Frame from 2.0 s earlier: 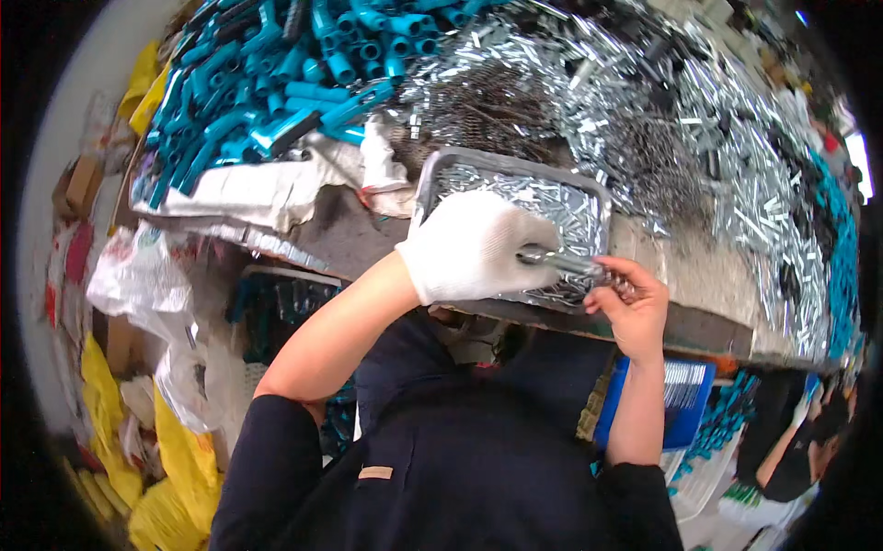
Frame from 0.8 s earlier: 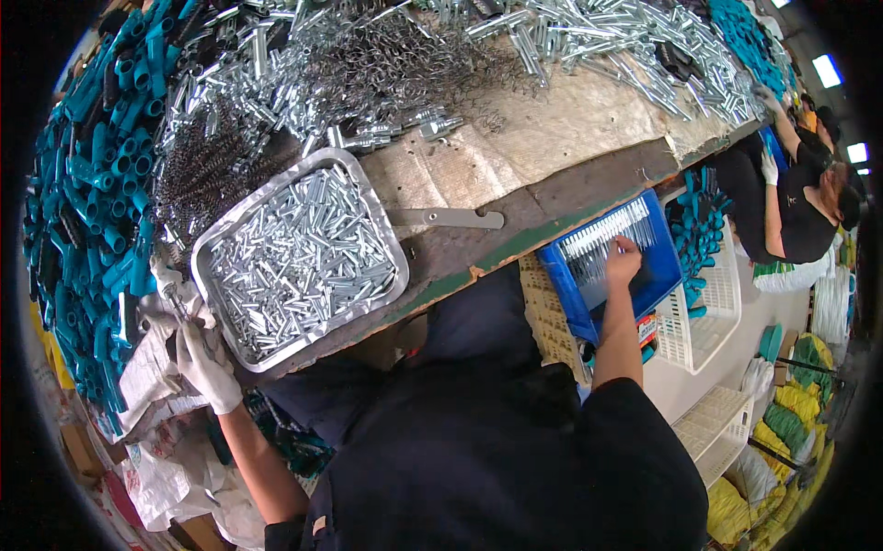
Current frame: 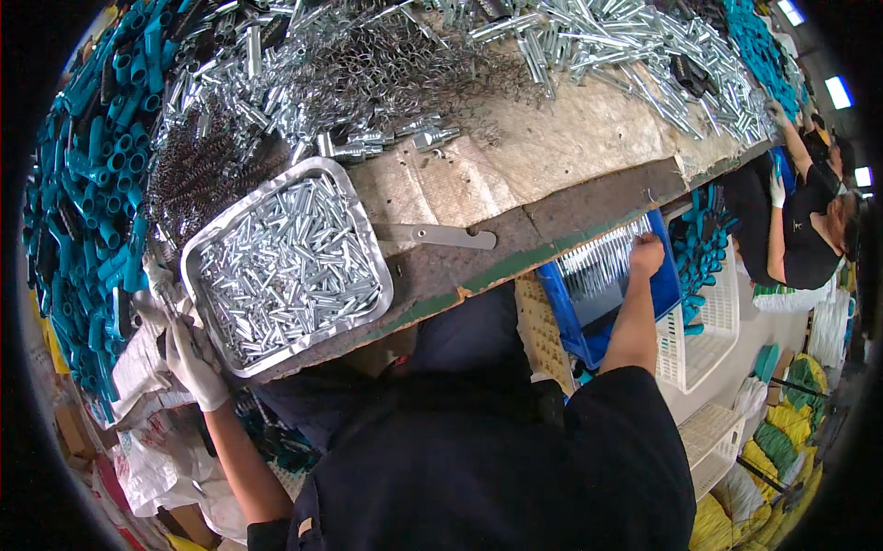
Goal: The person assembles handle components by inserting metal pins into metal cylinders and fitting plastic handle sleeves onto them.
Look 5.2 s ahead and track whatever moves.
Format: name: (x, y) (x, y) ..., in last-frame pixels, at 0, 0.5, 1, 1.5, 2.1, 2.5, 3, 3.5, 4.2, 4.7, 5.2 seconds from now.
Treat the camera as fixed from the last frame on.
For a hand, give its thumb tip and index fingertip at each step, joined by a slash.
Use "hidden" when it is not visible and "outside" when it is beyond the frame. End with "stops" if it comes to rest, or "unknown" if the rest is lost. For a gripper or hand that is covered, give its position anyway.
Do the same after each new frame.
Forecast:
silver metal cylinder: (116, 311) (116, 311) (307, 298) (295, 323) (291, 318) (274, 325) (267, 323) (257, 314) (233, 282) (233, 277) (254, 315)
thin metal blade with rod end: (639, 242) (476, 268) (300, 296) (313, 267) (283, 279) (297, 265) (285, 280) (234, 314) hidden hidden (216, 315)
teal slotted plastic sleeve: (128, 264) (128, 264) (128, 264) (128, 264) (128, 264) (128, 264) (128, 264) (128, 264) (128, 264) (141, 255) (230, 281)
left hand: (169, 321)/(185, 320) (202, 338)/(199, 325) (277, 351)/(272, 349) (252, 375)/(262, 365) (268, 363)/(255, 349) (261, 364)/(254, 352) (242, 374)/(252, 358) (225, 372)/(229, 348) (209, 340)/(224, 333) (210, 337)/(224, 329) (224, 367)/(235, 354)
right hand: (639, 239)/(643, 239) (487, 269)/(479, 255) (300, 288)/(295, 276) (326, 234)/(315, 227) (280, 266)/(277, 261) (296, 257)/(289, 246) (282, 261)/(265, 258) (241, 279)/(234, 281) (149, 237)/(140, 222) (163, 218)/(146, 209) (264, 204)/(269, 188)

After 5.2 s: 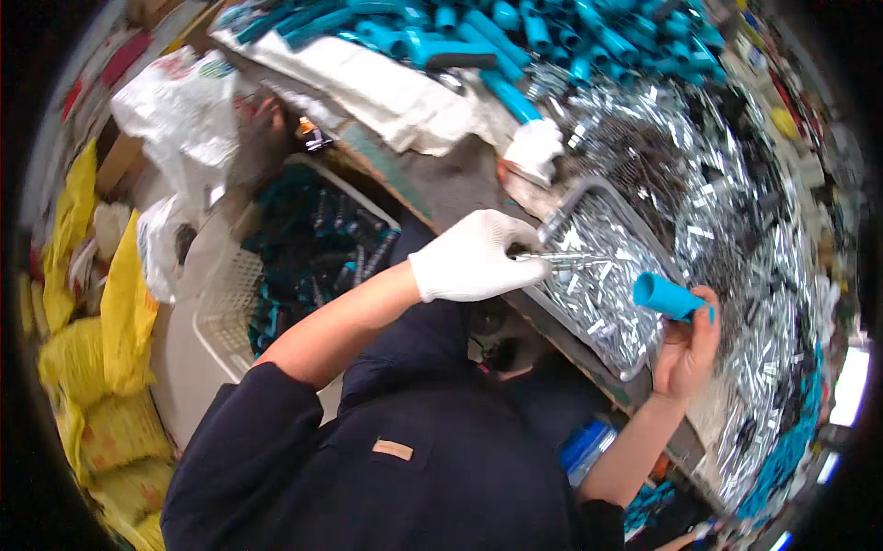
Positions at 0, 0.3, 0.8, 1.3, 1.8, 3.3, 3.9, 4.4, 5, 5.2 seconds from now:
silver metal cylinder: (549, 259) (585, 316) (570, 335) hidden hidden hidden (609, 378) (601, 378) (612, 383) (607, 382)
teal slotted plastic sleeve: (671, 299) (648, 335) (617, 346) (609, 324) (595, 269) (682, 318) (672, 328) (651, 317) (663, 327) (657, 325)
left hand: (542, 268)/(532, 264) (577, 323)/(565, 305) (587, 309)/(570, 319) (600, 332)/(589, 330) (577, 286)/(569, 268) (659, 330)/(654, 310) (612, 282)/(609, 276) (646, 313)/(646, 302) (615, 286)/(617, 277) (601, 283)/(604, 273)
right hand: (704, 305)/(698, 291) (675, 337)/(670, 329) (656, 342)/(635, 338) (638, 315)/(611, 312) (631, 291)/(630, 288) (693, 325)/(671, 284) (681, 335)/(661, 312) (655, 326)/(648, 298) (663, 328)/(650, 308) (662, 326)/(645, 305)

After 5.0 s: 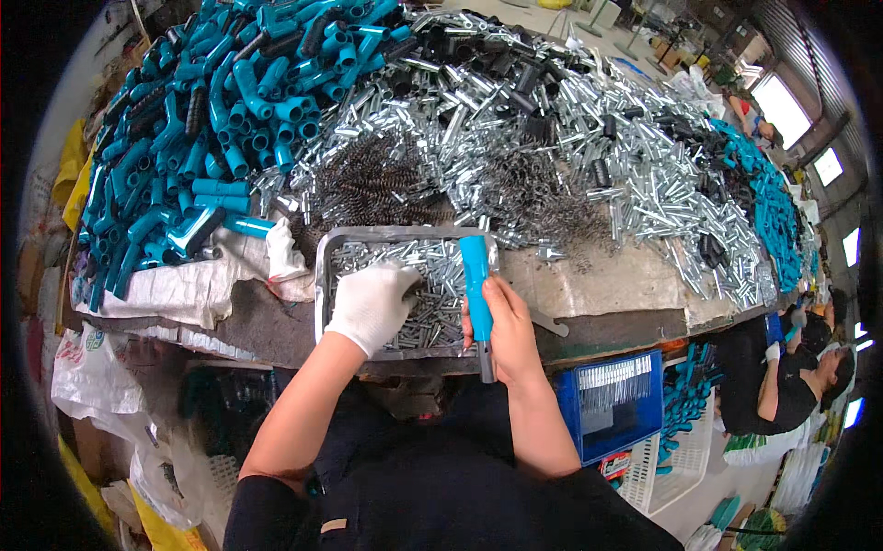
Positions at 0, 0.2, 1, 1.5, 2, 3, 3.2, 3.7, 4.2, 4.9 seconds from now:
silver metal cylinder: (486, 362) (481, 365) (480, 385) (468, 412) (497, 335) (549, 251) (536, 275) (501, 333) (466, 385) (476, 383)
teal slotted plastic sleeve: (477, 287) (471, 291) (459, 304) (467, 310) (541, 250) (544, 172) (437, 310) (444, 381) (450, 338) (455, 344)
black ribbed grip sleeve: hidden hidden hidden hidden hidden (506, 158) (482, 203) (412, 337) (437, 299) (438, 312)
left hand: (416, 291)/(414, 282) (411, 296)/(408, 287) (447, 308)/(440, 314) (464, 309)/(457, 310) (493, 318)/(492, 345) (410, 315)/(409, 293) (393, 301)/(394, 281) (420, 317)/(401, 324) (338, 204)/(330, 205) (401, 264)/(393, 263)
right hand: (486, 284)/(467, 277) (485, 283)/(460, 279) (479, 291)/(429, 281) (493, 302)/(419, 290) (562, 250)/(522, 241) (551, 171)/(525, 175) (449, 320)/(426, 319) (436, 359)/(416, 371) (447, 289)/(420, 298) (448, 302)/(442, 318)

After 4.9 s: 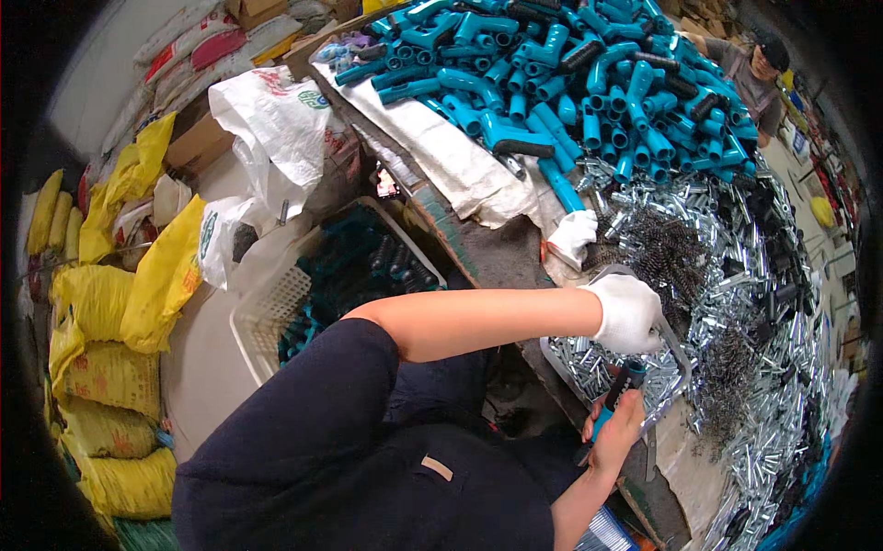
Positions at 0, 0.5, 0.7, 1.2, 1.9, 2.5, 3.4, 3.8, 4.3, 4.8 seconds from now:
silver metal cylinder: (584, 453) (588, 458) (586, 456) (584, 454) (576, 463) (569, 471) (569, 475) (569, 477) (587, 493) (582, 474)
teal slotted plastic sleeve: (603, 417) (599, 415) (599, 415) (606, 419) (595, 417) (582, 431) (610, 405) (609, 439) (633, 457) (606, 434)
black ribbed grip sleeve: (618, 387) (608, 384) (611, 385) (624, 388) (611, 387) (602, 391) (616, 381) (632, 410) (657, 427) (622, 398)
dark coil spring: (657, 335) (629, 351) hidden hidden hidden hidden hidden hidden hidden hidden
teal and black pistol-grip handle: (515, 138) (515, 138) (515, 138) (515, 138) (677, 280) (678, 314) (661, 302) (668, 308) (707, 344) (660, 329)
left hand: (651, 342)/(640, 332) (641, 345)/(626, 335) (644, 352)/(631, 341) (635, 241)/(616, 224) (678, 279)/(677, 244) (667, 323)/(667, 297) (654, 316)/(644, 296) (700, 335)/(713, 329) (709, 282)/(711, 302) (726, 304)/(724, 327)
right hand: (632, 389)/(614, 392) (620, 381)/(603, 374) (625, 384)/(606, 378) (635, 386)/(615, 373) (615, 389)/(598, 389) (611, 387)/(582, 387) (608, 382)/(612, 378) (663, 412)/(603, 396) (673, 430)/(626, 407) (647, 404)/(611, 397)

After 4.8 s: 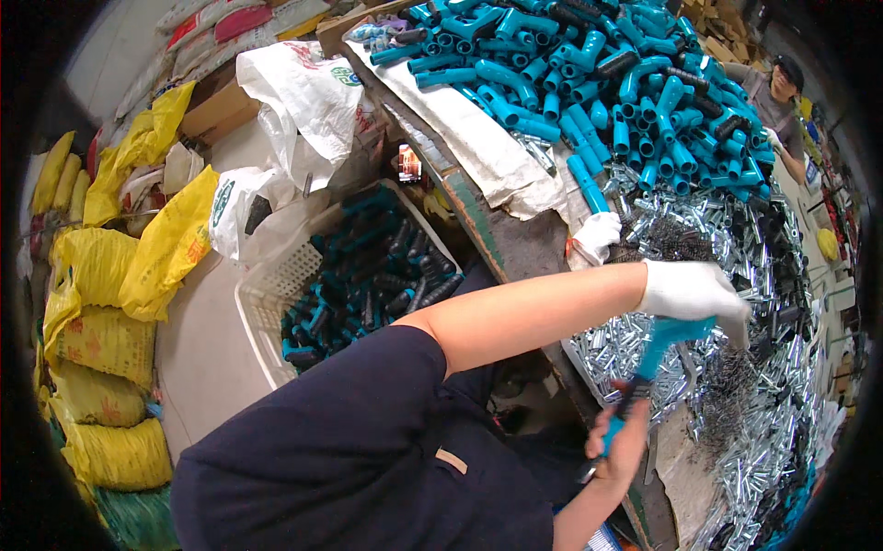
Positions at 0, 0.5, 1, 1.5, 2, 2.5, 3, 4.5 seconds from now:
silver metal cylinder: (586, 471) (585, 483) (587, 465) (589, 446) (640, 398) (653, 418) (645, 419) (644, 421)
teal slotted plastic sleeve: (613, 433) (636, 452) (645, 415) (642, 415) (656, 441) (667, 452) (663, 458) (668, 461)
black ribbed grip sleeve: (631, 398) (665, 424) (668, 397) (673, 392) (666, 477) (674, 483) (673, 488) (681, 489)
teal and black pistol-grip handle: (676, 331) (720, 345) (742, 322) (742, 335) (680, 510) (684, 506) (686, 508) (700, 506)
left hand: (739, 311)/(735, 334) (723, 299)/(719, 300) (755, 350)/(745, 346) (750, 332)/(730, 338) (637, 237)/(640, 232) (675, 253)/(666, 235) (636, 394)/(632, 388) (646, 413)/(668, 391)
right hand: (654, 406)/(619, 397) (680, 434)/(651, 397) (644, 399)/(636, 395) (624, 401)/(624, 407) (672, 435)/(661, 398) (679, 443)/(667, 407) (655, 437)/(663, 415) (659, 432)/(657, 422)

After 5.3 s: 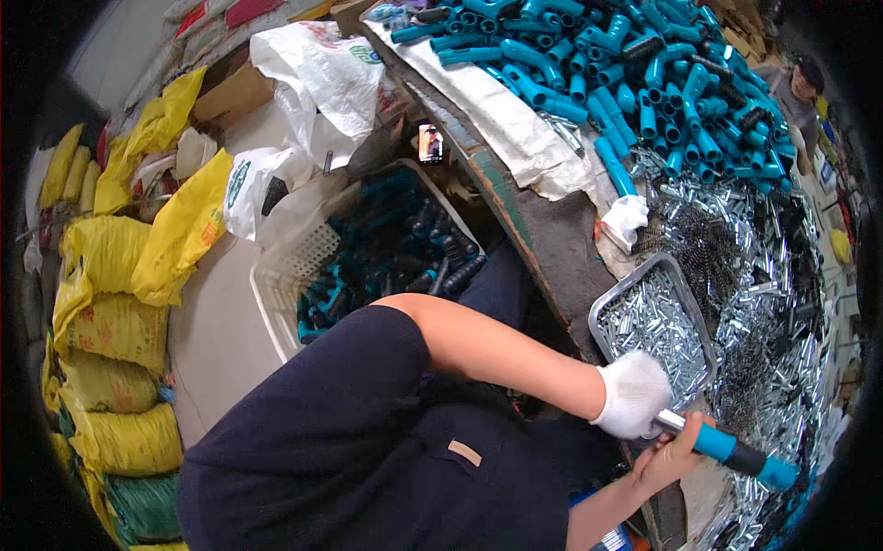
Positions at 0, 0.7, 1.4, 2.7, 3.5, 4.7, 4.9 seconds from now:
silver metal cylinder: (671, 422) (668, 458) (671, 455) (659, 420) hidden hidden hidden
teal slotted plastic sleeve: (713, 442) (722, 460) (724, 455) (701, 447) (559, 396) hidden hidden
black ribbed grip sleeve: (746, 460) (761, 457) (757, 453) (731, 466) (566, 410) hidden hidden
teal and black pistol-grip handle: (778, 475) (795, 445) (785, 442) (759, 482) (576, 436) hidden hidden
left hand: (643, 437)/(629, 426) (641, 482)/(601, 478) (645, 483)/(603, 481) (636, 417)/(629, 402) (542, 352)/(545, 343) (557, 396)/(567, 386) (543, 425)/(565, 416)
right hand: (703, 418)/(698, 417) (703, 437)/(697, 430) (709, 438)/(696, 441) (689, 414)/(685, 418) (566, 431)/(569, 434) (562, 387)/(580, 370) (535, 382)/(551, 373)

